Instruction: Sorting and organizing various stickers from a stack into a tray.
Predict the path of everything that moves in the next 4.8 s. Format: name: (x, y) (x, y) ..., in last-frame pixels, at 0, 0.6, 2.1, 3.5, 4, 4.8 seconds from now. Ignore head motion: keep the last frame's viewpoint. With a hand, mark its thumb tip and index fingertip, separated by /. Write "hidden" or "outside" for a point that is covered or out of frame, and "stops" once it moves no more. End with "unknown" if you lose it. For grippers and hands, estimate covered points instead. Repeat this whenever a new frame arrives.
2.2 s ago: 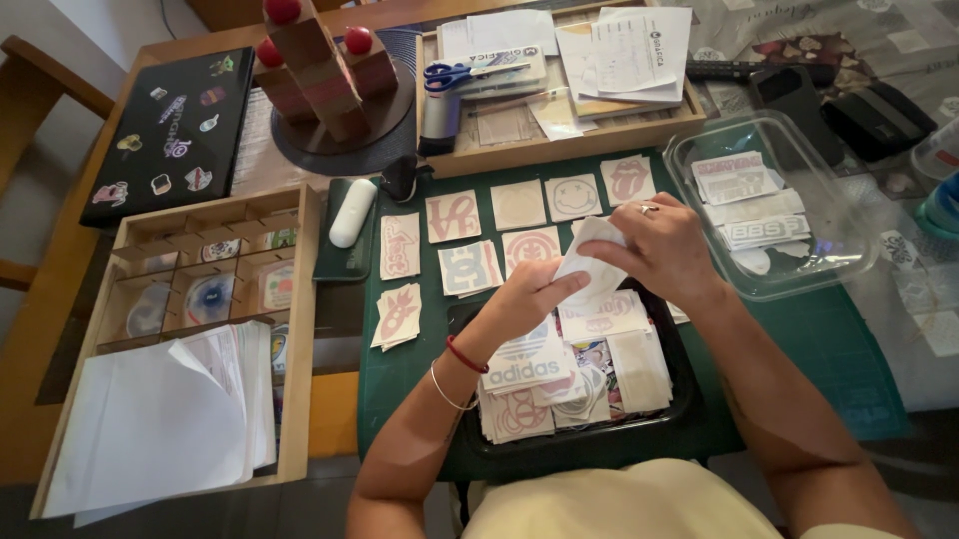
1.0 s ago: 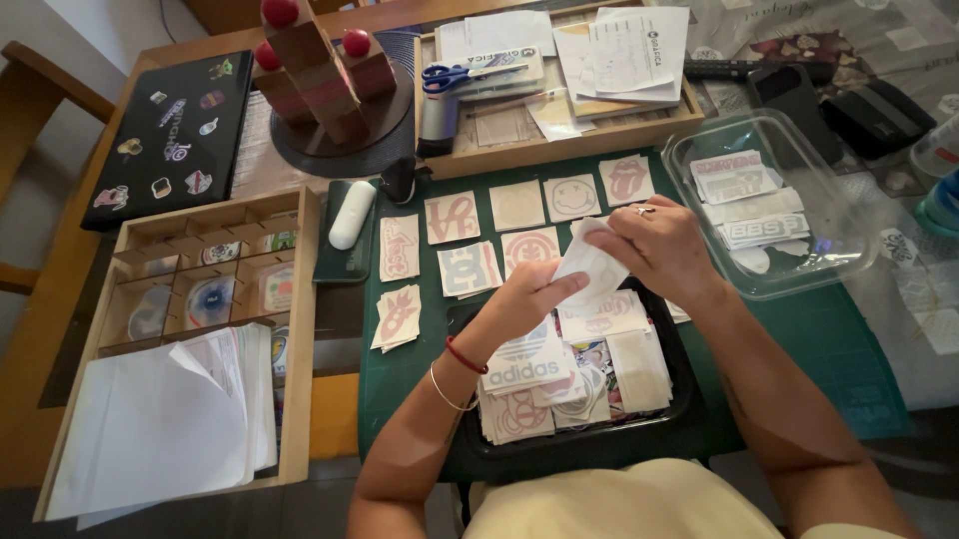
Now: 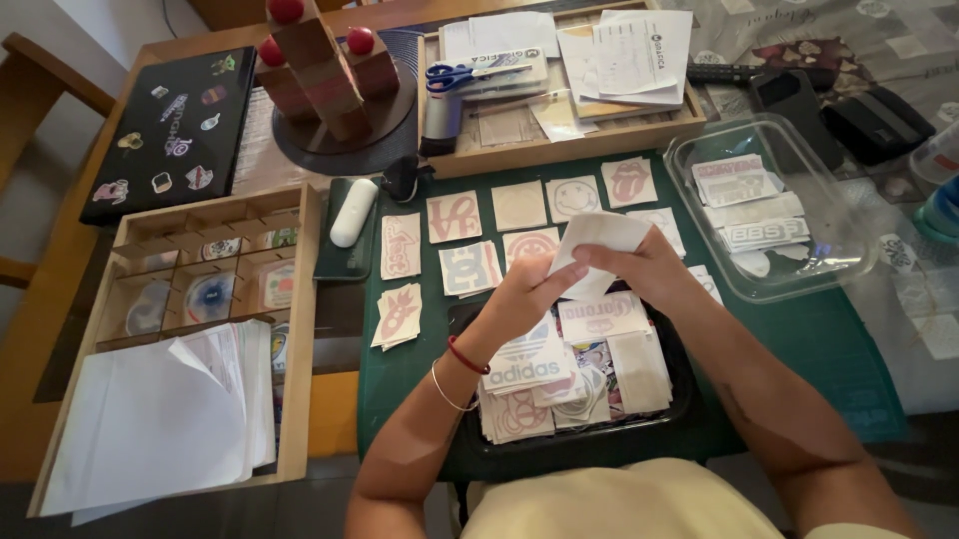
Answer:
stack of white hand-gesture stickers: (596, 255) (595, 264) (586, 242) (564, 202) (565, 202) (594, 222)
left hand: (576, 272)/(583, 281) (580, 276)/(583, 290) (582, 259)/(559, 298) (572, 255)/(569, 270) (569, 254)/(570, 266) (581, 267)/(576, 284)
right hand: (581, 254)/(581, 248) (604, 228)/(602, 247) (586, 233)/(592, 265) (579, 251)/(595, 270) (580, 254)/(594, 266) (598, 241)/(609, 249)

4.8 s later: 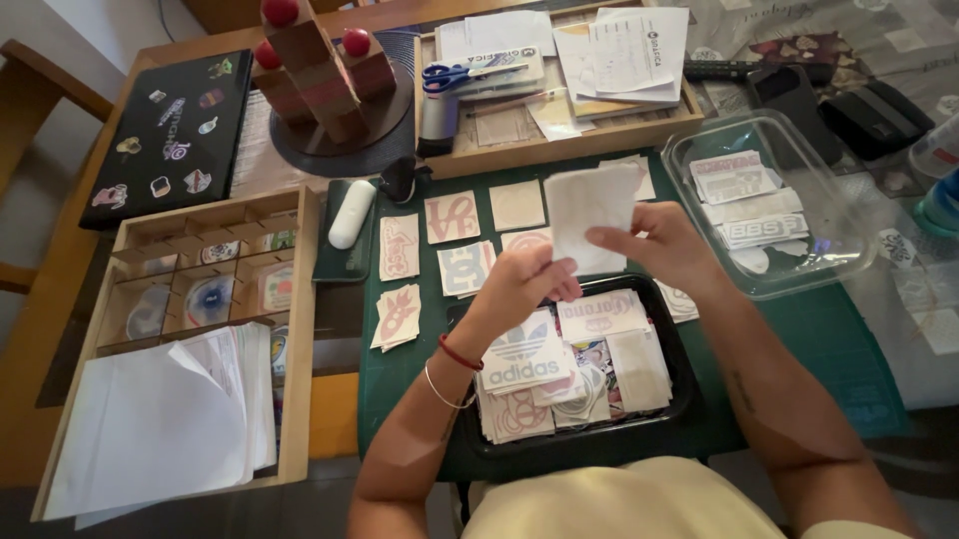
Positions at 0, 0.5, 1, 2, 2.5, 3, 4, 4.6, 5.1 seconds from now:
stack of white hand-gesture stickers: (590, 220) (608, 247) (580, 280) (574, 286) (579, 285) (580, 298) (557, 270) (580, 237) (567, 239)
left hand: (578, 266)/(573, 283) (583, 285)/(581, 287) (565, 245)/(553, 275) (560, 248)/(561, 261) (555, 245)/(555, 270) (572, 262)/(568, 273) (528, 231)/(532, 260) (571, 258)/(551, 275) (559, 234)/(581, 240)
right hand: (595, 240)/(606, 247) (616, 206)/(620, 221) (577, 246)/(583, 257) (582, 250)/(600, 265) (594, 238)/(608, 259) (581, 266)/(592, 277) (552, 273)/(588, 298) (587, 234)/(625, 272) (584, 222)/(603, 231)

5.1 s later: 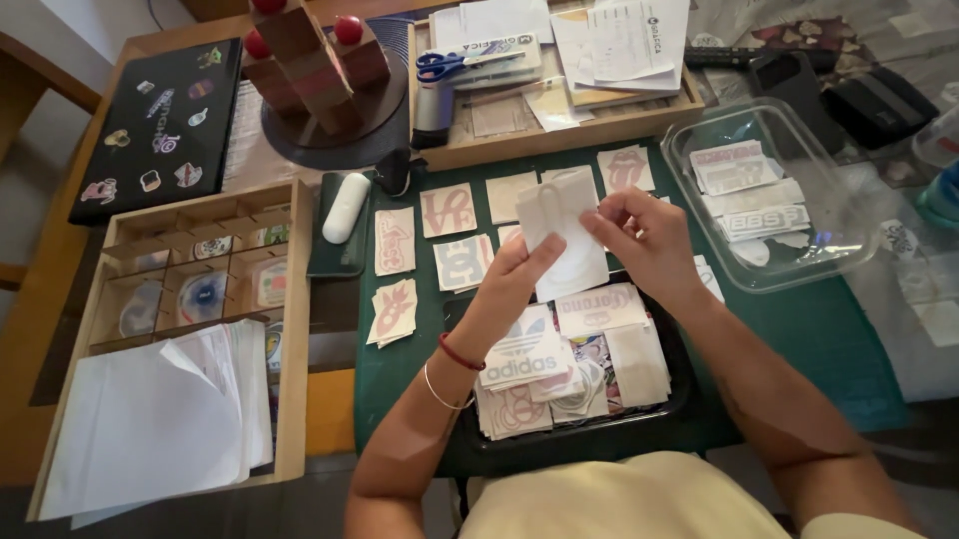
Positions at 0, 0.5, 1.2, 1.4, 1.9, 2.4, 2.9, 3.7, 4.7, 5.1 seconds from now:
stack of white hand-gesture stickers: (565, 234) (570, 233) (558, 231) (554, 233) (558, 262) (541, 273) (525, 244) (583, 254) (588, 262) (584, 264)
left hand: (557, 229)/(580, 235) (554, 236)/(572, 232) (540, 226)/(550, 207) (555, 219)/(508, 207) (545, 232)/(562, 228) (513, 218)/(553, 190) (511, 225)/(525, 187) (586, 266)/(598, 261) (590, 282)/(603, 285) (584, 277)/(596, 277)
right hand: (582, 217)/(601, 226) (599, 206)/(612, 226) (590, 220)/(609, 246) (596, 225)/(584, 233) (566, 266)/(565, 277) (545, 295)/(542, 309) (547, 285)/(537, 298) (572, 257)/(574, 251) (595, 239)/(593, 261) (565, 256)/(570, 205)

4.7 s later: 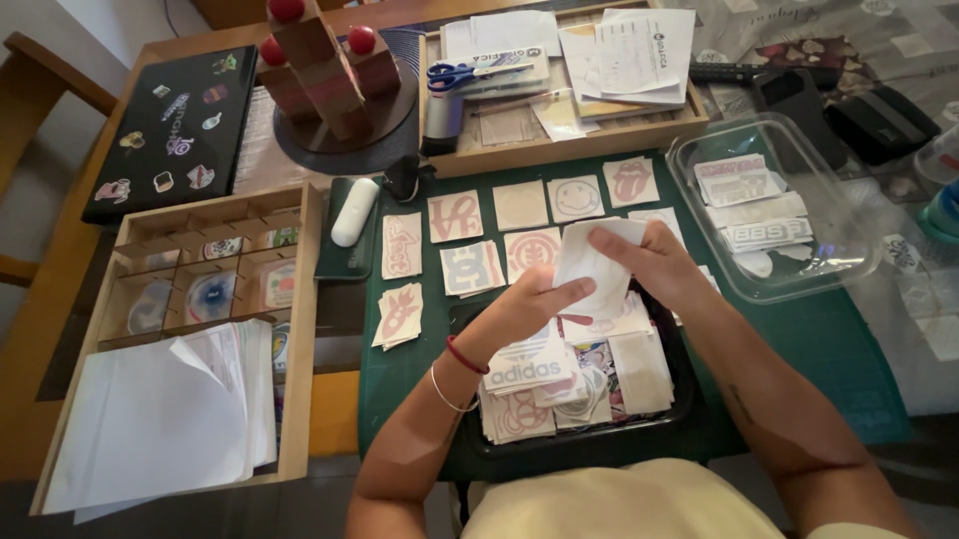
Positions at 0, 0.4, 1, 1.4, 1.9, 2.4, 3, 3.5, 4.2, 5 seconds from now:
left hand: (597, 287)/(610, 291) (591, 283)/(603, 283) (594, 289)/(606, 287) (596, 288)/(606, 288) (596, 292)/(605, 297) (592, 292)/(593, 301) (591, 271)/(573, 300) (594, 260)/(560, 283) (566, 246)/(549, 280) (586, 269)/(583, 285)
right hand: (602, 245)/(600, 267) (573, 261)/(579, 211) (589, 247)/(608, 234) (581, 260)/(611, 234) (590, 245)/(615, 243) (579, 262)/(621, 250) (607, 223)/(603, 226) (586, 254)/(587, 268) (570, 272)/(577, 278) (596, 227)/(623, 260)

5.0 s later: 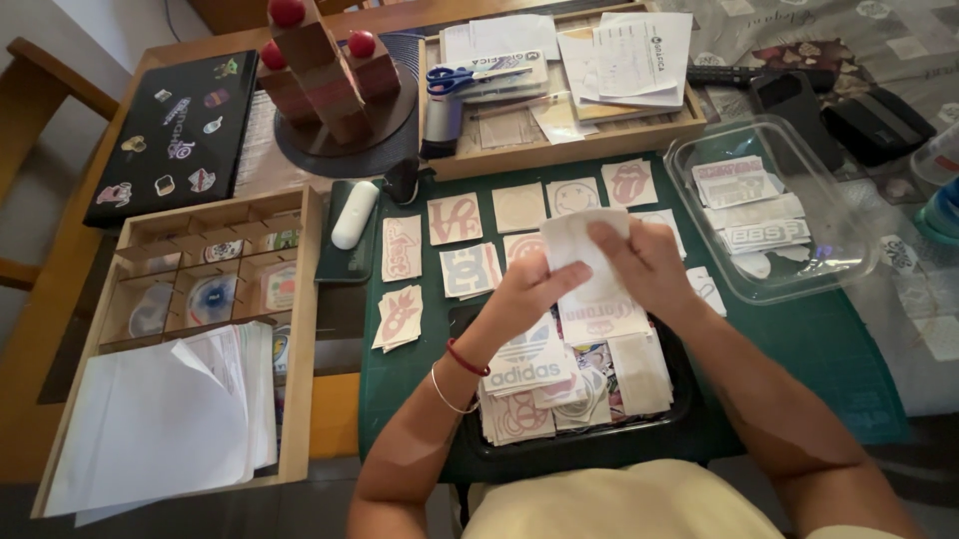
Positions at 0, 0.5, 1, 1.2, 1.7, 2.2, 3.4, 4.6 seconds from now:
stack of white hand-gesture stickers: (586, 258) (578, 263) (555, 255) (558, 256) (560, 252) (568, 240) (603, 252) (584, 254)
left hand: (585, 271)/(581, 286) (582, 267)/(596, 255) (563, 250)/(573, 237) (574, 248)/(587, 231) (581, 265)/(591, 241) (572, 266)/(583, 258) (579, 263)/(581, 265) (550, 240)/(537, 273)
right hand: (594, 229)/(621, 262) (585, 248)/(610, 262) (535, 314)/(533, 230) (536, 311)/(536, 227) (532, 312)/(541, 217) (541, 303)/(555, 206) (620, 219)/(665, 245) (596, 231)/(638, 272)

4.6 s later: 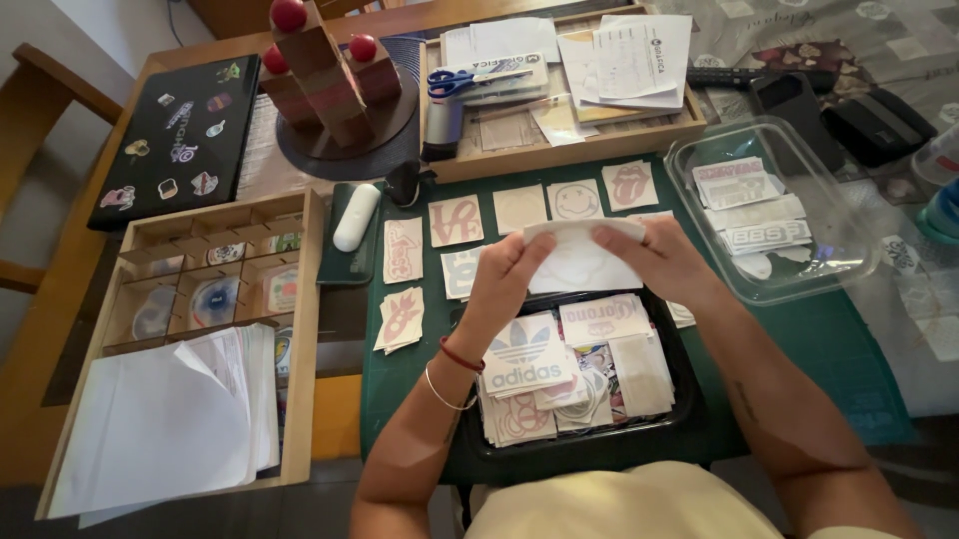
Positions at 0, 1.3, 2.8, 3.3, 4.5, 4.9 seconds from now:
stack of white hand-gesture stickers: (584, 255) (597, 239) (576, 255) (586, 266) (577, 259) (577, 260)
left hand: (551, 240)/(538, 274) (574, 257)/(574, 258) (559, 254)/(554, 281) (586, 261)/(551, 282) (554, 247)/(529, 287) (552, 246)/(522, 288)
right hand: (596, 232)/(639, 272) (612, 221)/(652, 259) (612, 240)/(635, 272) (592, 255)/(595, 237) (603, 247)/(613, 247) (603, 251)/(616, 261)

